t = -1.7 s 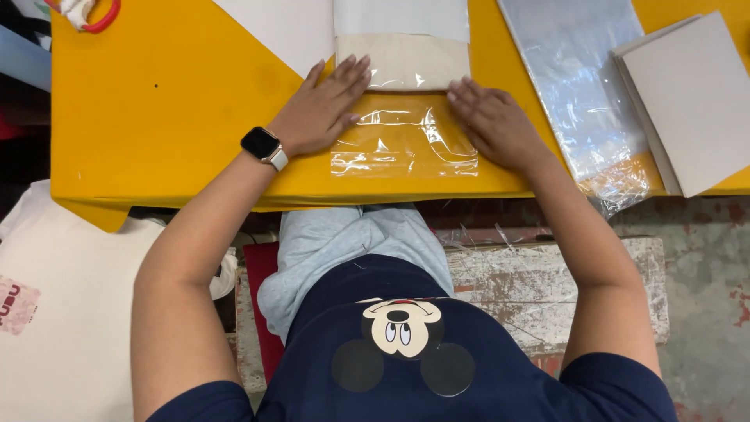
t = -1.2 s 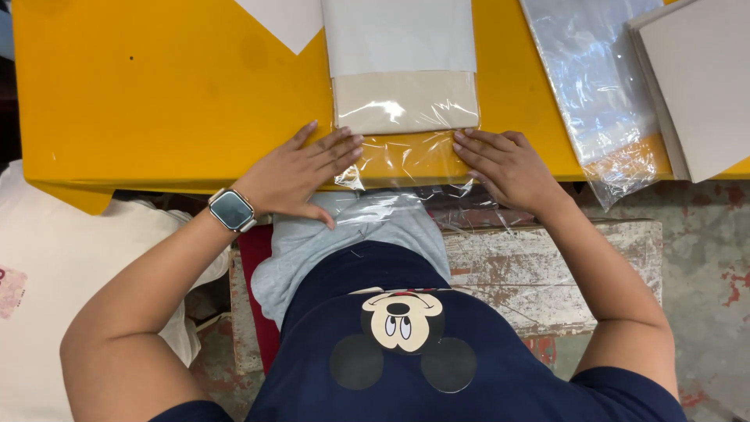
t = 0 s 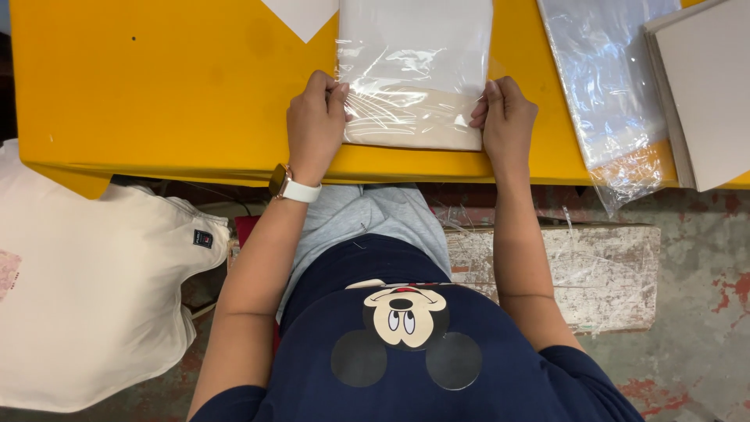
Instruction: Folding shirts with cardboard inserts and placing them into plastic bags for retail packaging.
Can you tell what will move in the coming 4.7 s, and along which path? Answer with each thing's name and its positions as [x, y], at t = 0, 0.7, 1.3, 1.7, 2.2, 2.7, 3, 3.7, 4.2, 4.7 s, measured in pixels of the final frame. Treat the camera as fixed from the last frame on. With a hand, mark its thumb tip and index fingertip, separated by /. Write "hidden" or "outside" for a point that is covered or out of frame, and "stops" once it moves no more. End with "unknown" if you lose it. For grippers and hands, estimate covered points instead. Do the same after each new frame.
folded cream shirt in clear plastic bag: [415, 68] [421, 48] [404, 65] [402, 63] [399, 67] [405, 66] [402, 54] stops
left hand: [343, 86]/[338, 97] [420, 63]/[407, 0] [399, 111]/[400, 16] [401, 111]/[401, 23] [399, 24]/outside outside [378, 115]/[383, 83] [380, 120]/[385, 79] [409, 46]/outside [406, 39]/outside
right hand: [495, 83]/[485, 104] [489, 78]/[487, 103] [448, 41]/[443, 6] [408, 57]/[402, 12] [432, 21]/outside [482, 14]/outside [454, 127]/[472, 113] [508, 74]/[516, 86] [426, 55]/outside [407, 53]/[403, 9]

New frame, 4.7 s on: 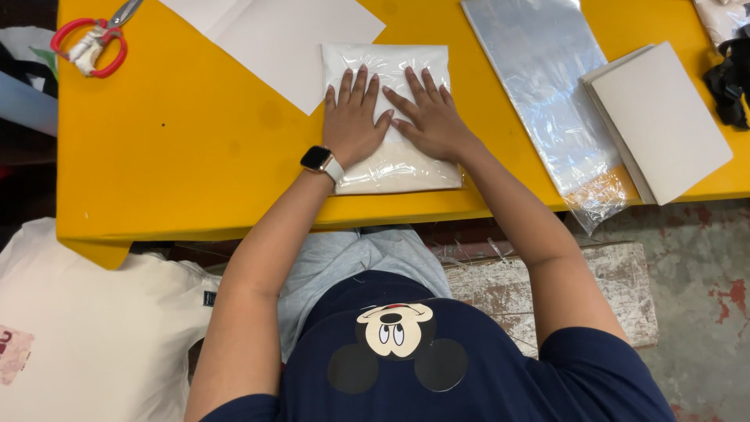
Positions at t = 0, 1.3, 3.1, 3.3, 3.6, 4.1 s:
folded cream shirt in clear plastic bag: [390, 118] [399, 105] hidden hidden hidden hidden
cream T-shirt with hang tag: [84, 340] [84, 340] [84, 340] [84, 340] outside outside
left hand: [390, 109]/[376, 76] [394, 127]/[387, 91] unknown
right hand: [393, 120]/[385, 87] [407, 125]/[402, 92] [332, 207]/[315, 200] [292, 185]/[283, 184] [266, 209]/[258, 208] [257, 194]/[250, 195]

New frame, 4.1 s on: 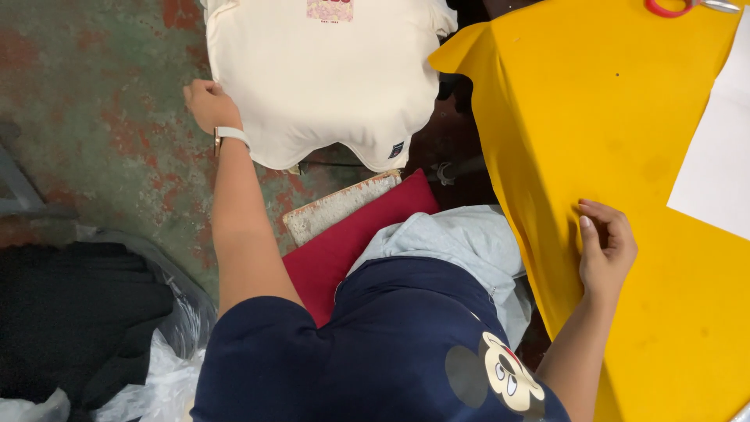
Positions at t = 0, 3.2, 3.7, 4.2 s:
cream T-shirt with hang tag: [322, 59] [668, 352] [690, 381] [647, 306]
right hand: [587, 218]/[582, 211] outside outside outside

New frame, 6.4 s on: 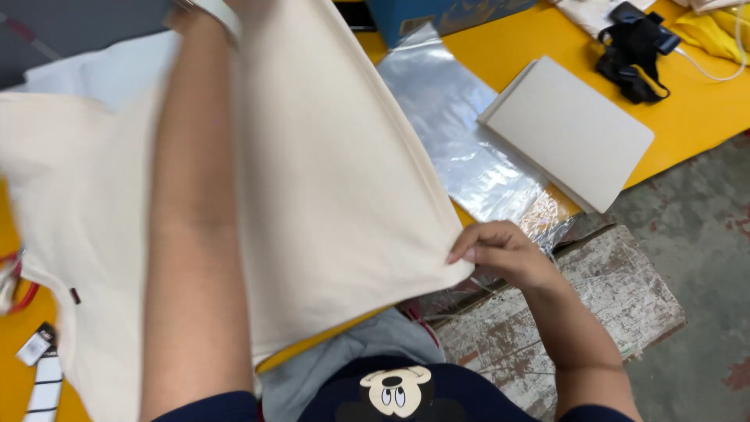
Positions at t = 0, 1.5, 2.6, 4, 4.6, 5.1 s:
cream T-shirt with hang tag: [270, 205] [292, 227] [249, 253] [293, 215] [268, 216] [263, 216]
red-handled scissors: [12, 281] hidden hidden [15, 252] [23, 290] [31, 280]
left hand: outside/[283, 2] [180, 374]/[158, 384] [189, 404]/[175, 419] [35, 258]/[26, 253] [48, 298]/[41, 280] [50, 290]/[36, 285]
right hand: [465, 255]/[452, 258] [515, 225]/[520, 216] [149, 366]/[132, 359] [113, 224]/[103, 228] [109, 229]/[104, 232] [106, 229]/[102, 232]

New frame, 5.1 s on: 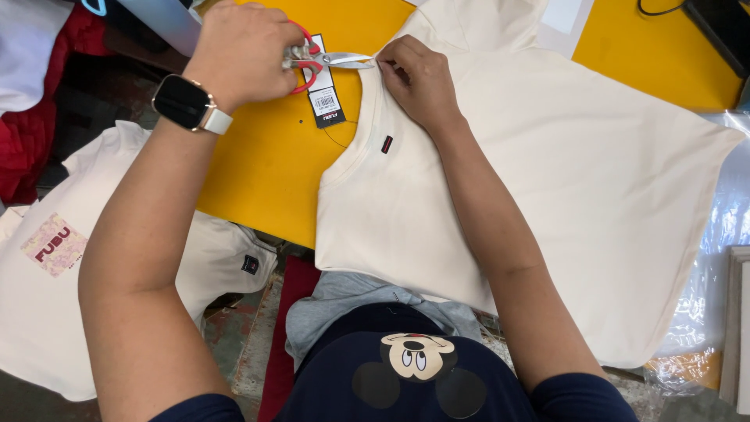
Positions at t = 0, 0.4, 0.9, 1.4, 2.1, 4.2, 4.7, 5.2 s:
cream T-shirt with hang tag: [527, 188] [530, 188] [527, 191] [507, 193] [511, 187] [503, 175] [512, 171] [519, 168]
red-handled scissors: [312, 60] [303, 34] [260, 11] [260, 11] outside [273, 5] stops
left hand: [293, 70]/[284, 53] [285, 54]/[278, 46] [324, 23]/[326, 27] [380, 55]/[364, 55] [251, 7]/outside [373, 37]/[350, 36] [346, 65]/[340, 26] [288, 219]/[287, 193]
right hand: [385, 62]/[382, 63] [385, 59]/[383, 59] [432, 71]/[405, 53] [452, 22]/[466, 21] outside outside [431, 28]/outside [388, 97]/[363, 89]

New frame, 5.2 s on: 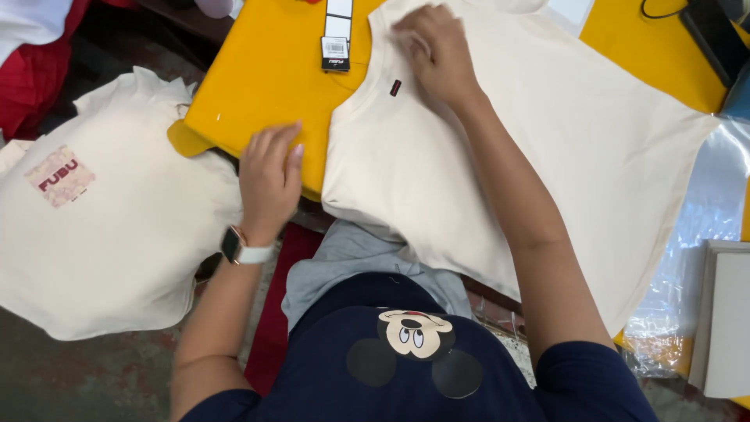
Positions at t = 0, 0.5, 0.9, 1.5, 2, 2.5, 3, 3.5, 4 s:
cream T-shirt with hang tag: [521, 141] [521, 147] [513, 166] [511, 162] [521, 163] stops
grey cardboard insert sheet: [730, 326] [730, 326] [730, 326] [730, 326] [730, 326] outside [473, 205] [431, 105] [425, 107]
left hand: [307, 150]/[307, 128] [333, 205]/[330, 201] [335, 227]/[315, 213] [346, 101]/[321, 62] [450, 156]/[467, 117] [473, 284]/[489, 268] [417, 210]/[416, 168] [364, 126]/[349, 96] [314, 209]/[304, 222]
right hand: [412, 48]/[390, 38] [325, 137]/[328, 109] [377, 263]/[365, 222] [606, 299]/[614, 285] [715, 333]/outside outside [517, 215]/[554, 171] [470, 71]/[479, 55] [411, 160]/[398, 108]

